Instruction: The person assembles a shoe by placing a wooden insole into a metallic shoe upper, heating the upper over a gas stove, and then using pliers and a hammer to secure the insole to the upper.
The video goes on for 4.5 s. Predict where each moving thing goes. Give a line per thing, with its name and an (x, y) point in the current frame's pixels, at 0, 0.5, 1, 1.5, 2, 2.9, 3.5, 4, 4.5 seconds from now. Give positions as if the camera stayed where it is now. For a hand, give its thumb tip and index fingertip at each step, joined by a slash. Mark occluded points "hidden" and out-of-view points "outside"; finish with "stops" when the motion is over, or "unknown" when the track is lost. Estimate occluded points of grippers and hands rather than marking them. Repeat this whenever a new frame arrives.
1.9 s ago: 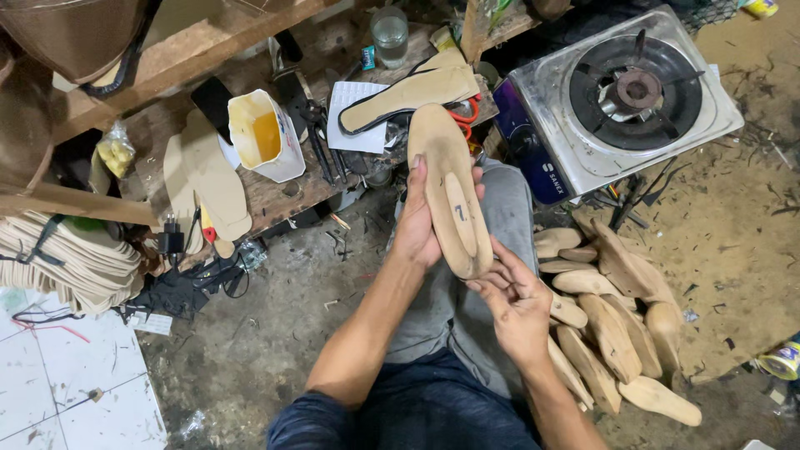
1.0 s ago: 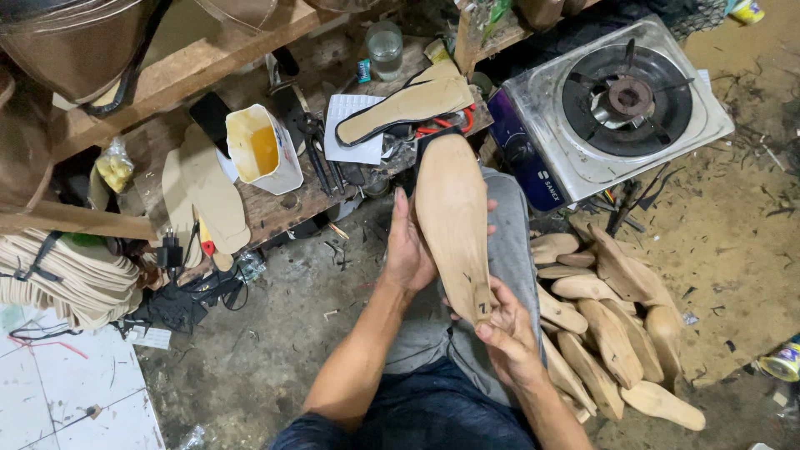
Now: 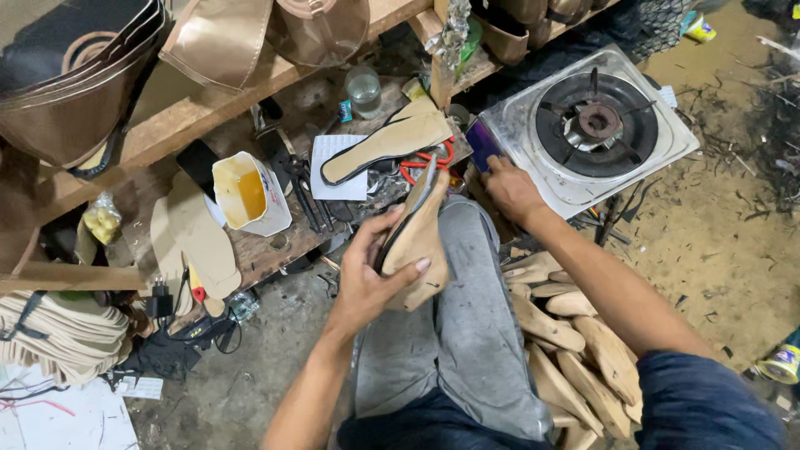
wooden shoe last with insole: (415, 240) (404, 260) (393, 272) (390, 273) (402, 270) (454, 240) (449, 235) (442, 241) (444, 243)
left hand: (426, 264)/(402, 212) (412, 280)/(386, 236) (399, 293)/(374, 250) (395, 295)/(370, 253) (406, 289)/(383, 246) (472, 262)/(498, 238) (434, 244)/(438, 235) (431, 252)/(431, 242) (435, 253)/(434, 244)
right hand: (492, 182)/(490, 178) (491, 179)/(509, 190) (489, 182)/(499, 183) (478, 183)/(493, 189) (492, 178)/(499, 179) (521, 269)/(507, 244) (481, 281)/(439, 243) (600, 192)/(603, 187) (582, 182)/(586, 180)

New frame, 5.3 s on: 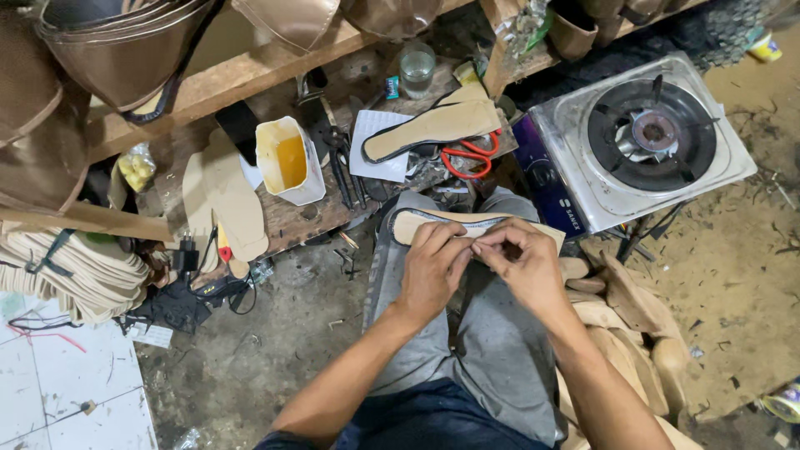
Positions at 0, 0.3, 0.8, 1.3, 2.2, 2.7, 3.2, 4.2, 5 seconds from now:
wooden shoe last with insole: (475, 233) (467, 240) (462, 243) (457, 243) (462, 243) (461, 241) (462, 233) (490, 228) (491, 230)
black-handled cobbler's hammer: hidden hidden hidden hidden (352, 120) (338, 94) (394, 135) (533, 291) (541, 305)
stack of black-edged insoles: (431, 126) (431, 126) (437, 128) (448, 124) (432, 144) stops
white paper note: (379, 146) (379, 146) (379, 146) (349, 167) (335, 169) stops
left hand: (469, 254)/(470, 241) (461, 257)/(464, 247) (456, 261)/(455, 251) (455, 261)/(453, 250) (458, 262)/(456, 250) (457, 258)/(454, 248) (460, 250)/(461, 240) (477, 245)/(480, 235) (487, 250)/(480, 206)
right hand: (477, 250)/(479, 244) (448, 169)/(437, 132) (409, 170)/(381, 106) (362, 165)/(345, 116) (380, 149)/(377, 118) (345, 118)/(359, 83) (403, 157)/(397, 120) (504, 303)/(508, 290) (512, 305)/(513, 292)

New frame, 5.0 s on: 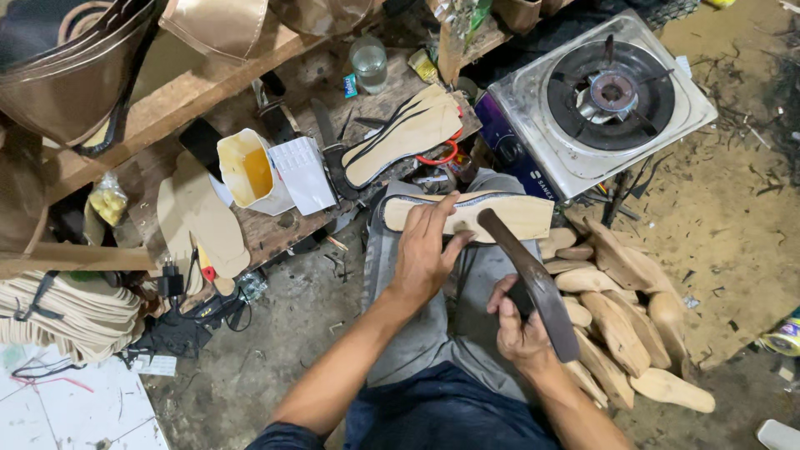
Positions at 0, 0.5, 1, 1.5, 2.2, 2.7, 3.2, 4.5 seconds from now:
wooden shoe last with insole: (470, 215) (470, 215) (468, 210) (459, 147) (464, 214) (420, 307) stops
black-handled cobbler's hammer: (528, 285) (508, 270) (522, 393) (523, 402) stops
red-handled scissors: (435, 153) (435, 153) (435, 153) (435, 153) (435, 153) (435, 153) (435, 153) (458, 133)
stack of black-edged insoles: (402, 136) (402, 136) (402, 136) (402, 136) (402, 136) (402, 136) (395, 130) (329, 132)
left hand: (469, 236)/(455, 192) (465, 236)/(455, 191) (429, 221)/(462, 193) (438, 156)/(479, 144) (455, 206)/(450, 171) (406, 249)/(411, 244) (415, 262)/(415, 255) (412, 255)/(413, 250)
right hand: (501, 289)/(501, 276) (492, 288)/(496, 276) (540, 382)/(540, 355) (520, 266)/(508, 255) (479, 315)/(487, 256) (452, 184)/(445, 163) (408, 158)/(377, 135) (485, 145)/(476, 120)

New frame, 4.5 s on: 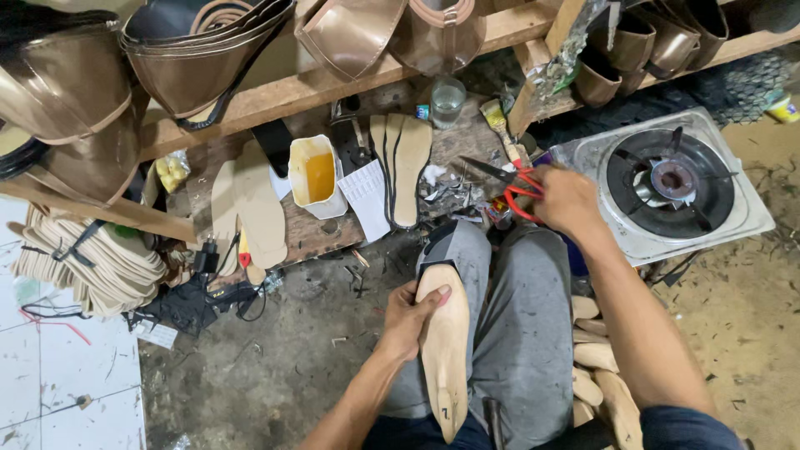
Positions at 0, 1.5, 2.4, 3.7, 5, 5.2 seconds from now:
wooden shoe last with insole: (444, 347) (464, 358) (444, 352) (415, 217) (391, 220) (379, 226)
red-handled scissors: (512, 185) (567, 357) (576, 347) (531, 335) (524, 184) (484, 165)
left hand: (445, 291)/(446, 286) (505, 336)/(512, 311) (495, 339)/(499, 320) (486, 272)/(463, 234) (437, 270)/(424, 241) (424, 270)/(413, 243)
right hand: (536, 203)/(533, 177) (531, 356)/(563, 344) (562, 348)/(585, 341) (501, 333)/(502, 295) (520, 205)/(536, 199) (481, 178)/(499, 176)

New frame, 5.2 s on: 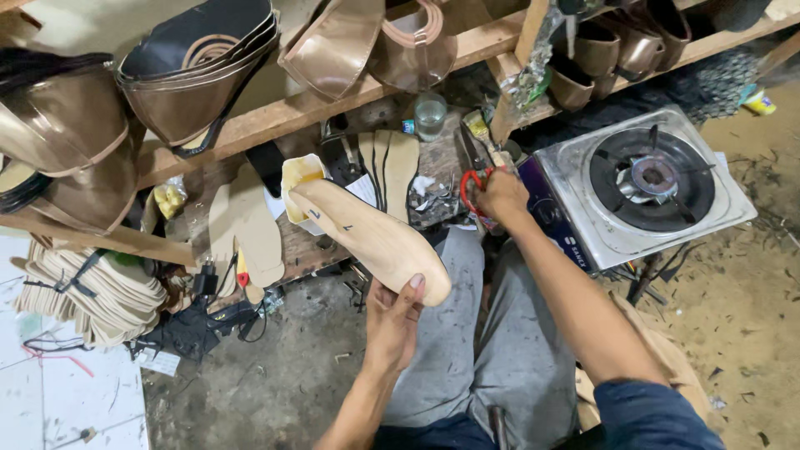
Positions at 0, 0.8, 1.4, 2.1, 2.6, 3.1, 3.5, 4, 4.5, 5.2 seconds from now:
wooden shoe last with insole: (371, 241) (483, 245) (700, 153) (664, 160) (600, 148) (681, 172) (745, 196) (640, 212) (484, 288) (490, 279)
left hand: (418, 281)/(405, 255) (518, 302)/(504, 277) (530, 240)/(535, 216) (626, 122)/(611, 133) (575, 110)/(556, 116) (653, 129)/(636, 134) (606, 111)/(592, 107) (605, 223)/(619, 186) (540, 328)/(561, 270) (546, 317)/(556, 257)
right hand: (471, 188)/(488, 185) (542, 303)/(519, 287) (722, 195)/(700, 199) outside (755, 224)/(751, 217) (748, 189)/(716, 196) outside/(793, 229) (701, 231)/(675, 230) (546, 299)/(551, 301) (553, 284)/(545, 287)

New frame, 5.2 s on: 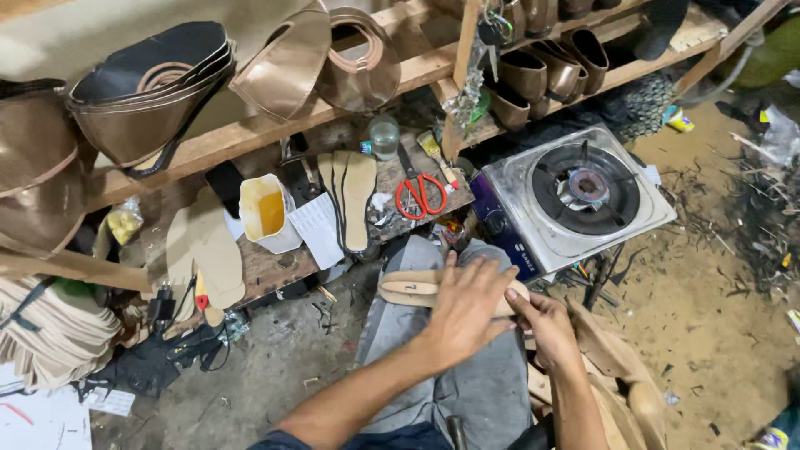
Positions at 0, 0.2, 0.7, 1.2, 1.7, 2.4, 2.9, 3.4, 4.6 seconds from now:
metallic bronze shoe upper: (285, 65) (285, 65) (287, 62) (451, 153) (561, 214) (658, 156) (606, 191) (572, 189) (590, 191)
left hand: (502, 324)/(506, 265) (433, 311)/(420, 254) (251, 63)/(215, 50) (346, 234)/(341, 228) (476, 235)/(473, 224) (608, 167)/(598, 160) (555, 189)/(547, 180) (521, 191)/(514, 182) (525, 178)/(532, 188)
right hand: (510, 293)/(504, 298) (512, 296)/(514, 297) (531, 293)/(538, 284) (554, 290)/(555, 271) (601, 313)/(608, 297) (487, 363)/(485, 354) (488, 350)/(484, 342) stops

